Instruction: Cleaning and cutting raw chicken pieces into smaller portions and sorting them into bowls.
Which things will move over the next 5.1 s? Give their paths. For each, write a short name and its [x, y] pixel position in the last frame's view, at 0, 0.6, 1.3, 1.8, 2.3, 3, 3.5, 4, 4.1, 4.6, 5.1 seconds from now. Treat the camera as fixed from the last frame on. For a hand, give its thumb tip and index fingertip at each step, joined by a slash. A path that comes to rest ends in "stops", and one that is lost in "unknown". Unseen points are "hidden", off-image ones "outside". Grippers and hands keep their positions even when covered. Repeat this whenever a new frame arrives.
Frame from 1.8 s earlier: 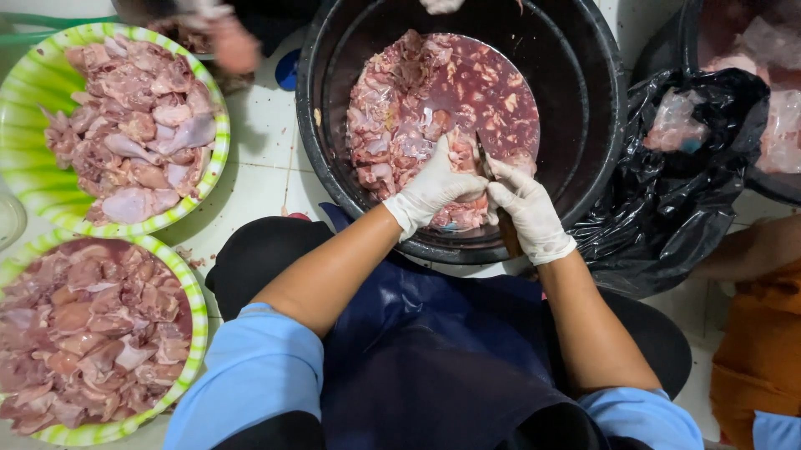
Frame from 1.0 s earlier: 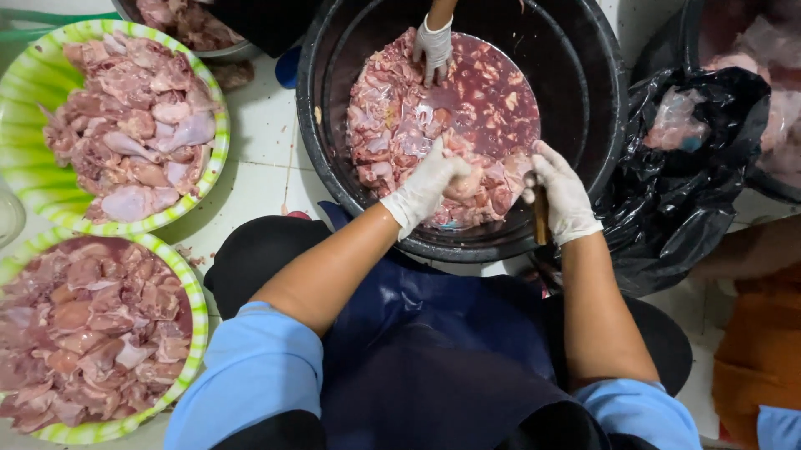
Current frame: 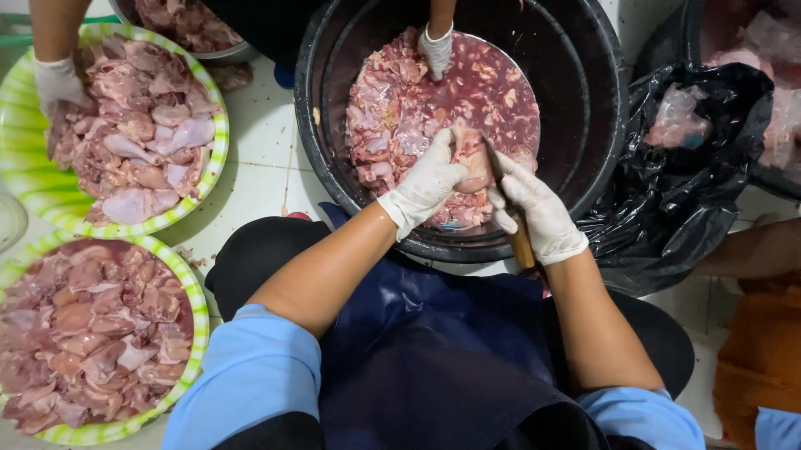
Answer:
knife with wooden handle: [511, 206] [503, 215] [500, 208] [532, 186] [532, 189] [605, 225] [563, 215] [565, 216] [557, 224] [560, 221] [567, 217]
raw chicken piece with fat: [469, 160] [469, 154] [469, 152] [468, 153] [468, 155] [394, 124] [151, 341] hidden hidden hidden hidden
left hand: [466, 180]/[467, 147] [473, 177]/[464, 127] [484, 175]/[471, 137] [465, 174]/[454, 141] [485, 174]/[475, 143] [400, 134]/[390, 135] [122, 352]/[114, 340] [44, 311]/[29, 315] [93, 246]/[82, 241] [421, 168]/[419, 171] [397, 182]/[386, 178]
right hand: [505, 179]/[493, 151] [489, 186]/[486, 146] [492, 187]/[489, 148] [539, 152]/[526, 134] [535, 156]/[525, 134] [634, 188]/[607, 186] [579, 181]/[560, 196] [594, 188]/[566, 201] [581, 191]/[560, 197] [589, 181]/[555, 174] [590, 188]/[556, 181]

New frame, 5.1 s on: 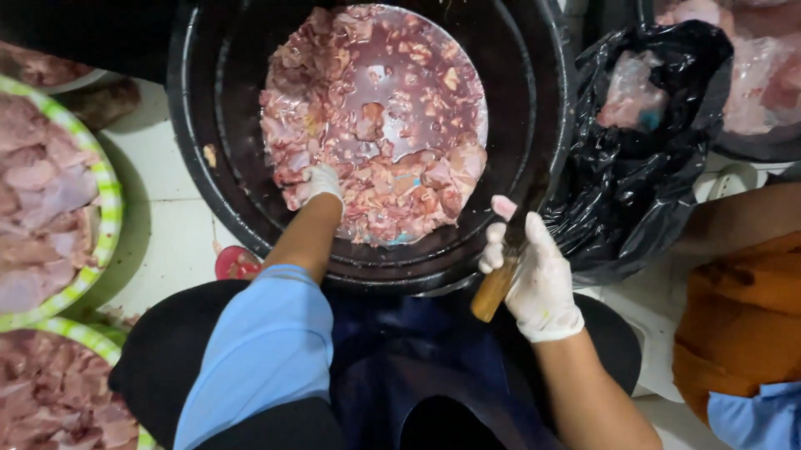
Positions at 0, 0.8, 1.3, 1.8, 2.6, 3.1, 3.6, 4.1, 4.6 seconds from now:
knife with wooden handle: [513, 247] [556, 215] [574, 244] [575, 262] [428, 249] [443, 227] [430, 256] [413, 230] [438, 224]
raw chicken thigh piece: hidden hidden hidden hidden [398, 201] [397, 212] [399, 194] [403, 192] [409, 187]
left hand: [342, 182]/[330, 177] [369, 134]/[371, 114] [357, 162]/[366, 141] [357, 166]/[353, 149] [388, 226]/[411, 185] [411, 242]/[391, 187] [403, 204]/[400, 172] [412, 192]/[412, 189] [413, 191]/[402, 174]
right hand: [534, 216]/[499, 201] [577, 200]/[546, 191] [596, 233]/[561, 211] [591, 242]/[558, 216] [430, 210]/[416, 227] [425, 214]/[434, 222] [426, 243]/[427, 186] [408, 229]/[415, 180] [431, 197]/[425, 217]

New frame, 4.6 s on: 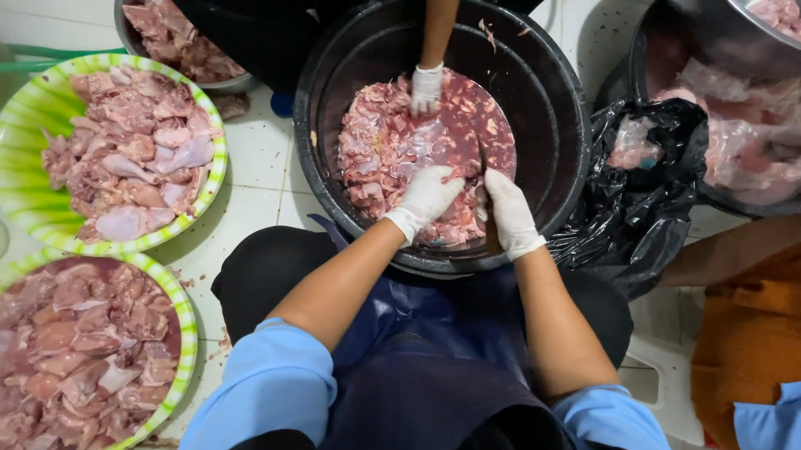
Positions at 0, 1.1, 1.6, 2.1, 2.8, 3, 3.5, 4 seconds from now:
knife with wooden handle: [487, 194] [469, 194] [471, 183] [502, 202] [495, 192] [484, 212] [469, 188] [480, 215]
raw chicken thigh piece: [461, 179] [450, 181] [450, 180] [450, 184] [450, 184] [451, 186] [446, 190] [450, 186]
left hand: [465, 179]/[455, 171] [461, 176]/[450, 171] [468, 179]/[455, 172] [462, 178]/[450, 169] [458, 171]/[450, 164] [449, 162]/[447, 159] [447, 164]/[435, 169] [449, 166]/[439, 171]
right hand: [485, 171]/[477, 189] [463, 184]/[465, 154] [469, 179]/[474, 160] [503, 163]/[501, 162] [493, 169]/[487, 170] [474, 181]/[475, 158] [465, 184]/[470, 158] [476, 181]/[475, 153]

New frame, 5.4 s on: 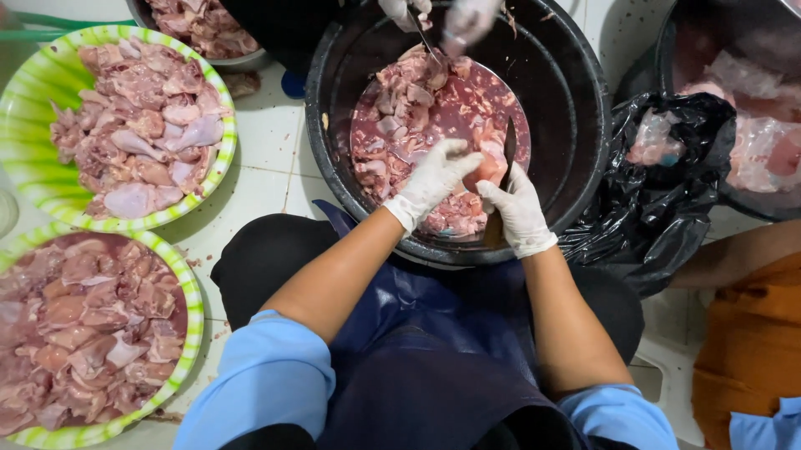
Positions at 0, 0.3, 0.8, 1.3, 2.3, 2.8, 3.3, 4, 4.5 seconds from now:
knife with wooden handle: [502, 181] [491, 195] [496, 216] [499, 217] [513, 198] [503, 211] [516, 224] [519, 207] [500, 202]
raw chicken thigh piece: [487, 162] [462, 174] [460, 169] [464, 166] [468, 168] [478, 170] stops
left hand: [480, 158]/[470, 147] [468, 155]/[466, 158] [461, 143]/[457, 148] [470, 141]/[464, 143] [479, 163]/[465, 161] [492, 199]/[485, 166] [494, 187]/[494, 168] [493, 190]/[482, 162] [488, 195]/[485, 160]
right hand: [474, 182]/[487, 176] [486, 177]/[476, 175] [487, 188]/[484, 156] [487, 195]/[486, 160] [516, 181]/[509, 154] [495, 208]/[495, 169] [511, 202]/[507, 165] [522, 193]/[509, 174] [500, 212]/[502, 179]

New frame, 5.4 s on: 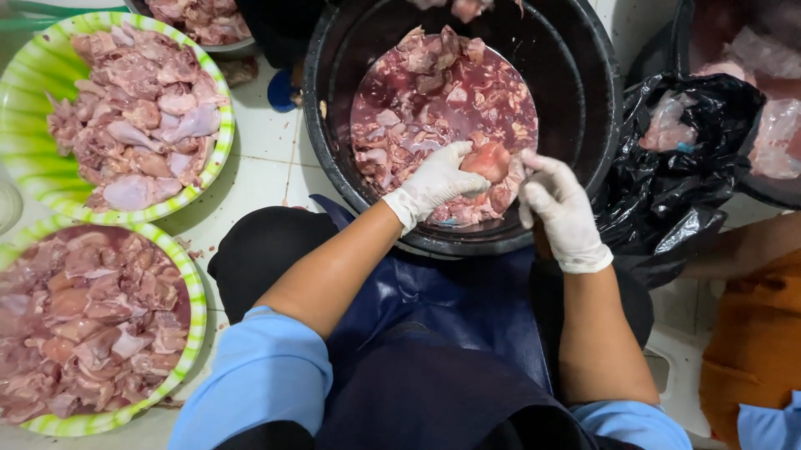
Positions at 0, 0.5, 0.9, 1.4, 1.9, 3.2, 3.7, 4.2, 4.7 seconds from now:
knife with wooden handle: [537, 219] [505, 196] [530, 196] [524, 202] [506, 199] [520, 211] [542, 201] [531, 219] [552, 186]
raw chicken thigh piece: [487, 162] [486, 158] [485, 162] [484, 163] [486, 159] [484, 160] [489, 157] [488, 161] [317, 99]
left hand: [487, 185]/[477, 146] [495, 188]/[483, 148] [491, 189]/[478, 144] [495, 191]/[480, 144] [490, 184]/[477, 143] [486, 180]/[469, 144] [492, 188]/[483, 138] [491, 195]/[496, 142] [319, 157]/[310, 98]
right hand: [523, 186]/[527, 153] [498, 202]/[500, 168] [521, 183]/[524, 153] [517, 184]/[517, 152] [495, 206]/[498, 169] [508, 195]/[511, 160] [540, 179]/[540, 145] [522, 184]/[530, 139] [579, 146]/[555, 156]

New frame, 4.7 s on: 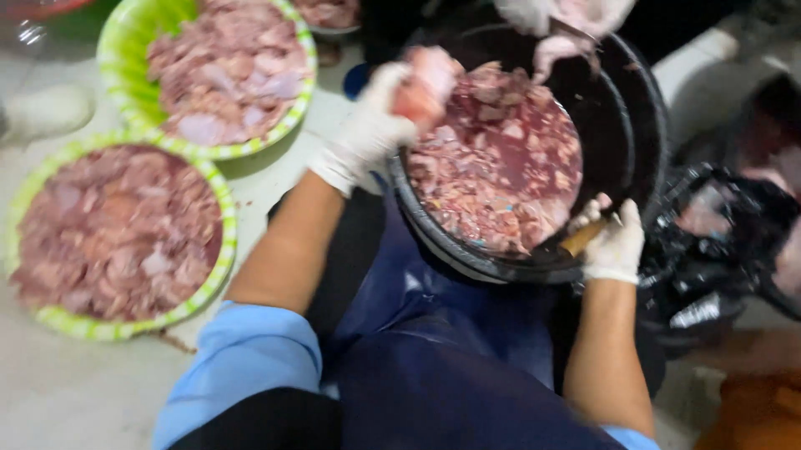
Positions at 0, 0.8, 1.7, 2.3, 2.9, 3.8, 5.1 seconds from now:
knife with wooden handle: [595, 229] [587, 237] [633, 241] [637, 235] [604, 249] [568, 219] [553, 221]
raw chicken piece with pale skin: hidden hidden hidden hidden [448, 160] [533, 200] [519, 198]
left hand: [407, 138]/[417, 85] [114, 236]/[50, 237] [445, 144]/[441, 145] [454, 141]/[446, 140] [493, 151]/[486, 153] [521, 212]/[520, 186] [524, 204]/[527, 192]
right hand: [630, 199]/[605, 202] [616, 209]/[597, 211] [659, 224]/[632, 209] [656, 221]/[629, 211] [623, 225]/[609, 209] [557, 199]/[561, 203] [553, 202]/[550, 178]

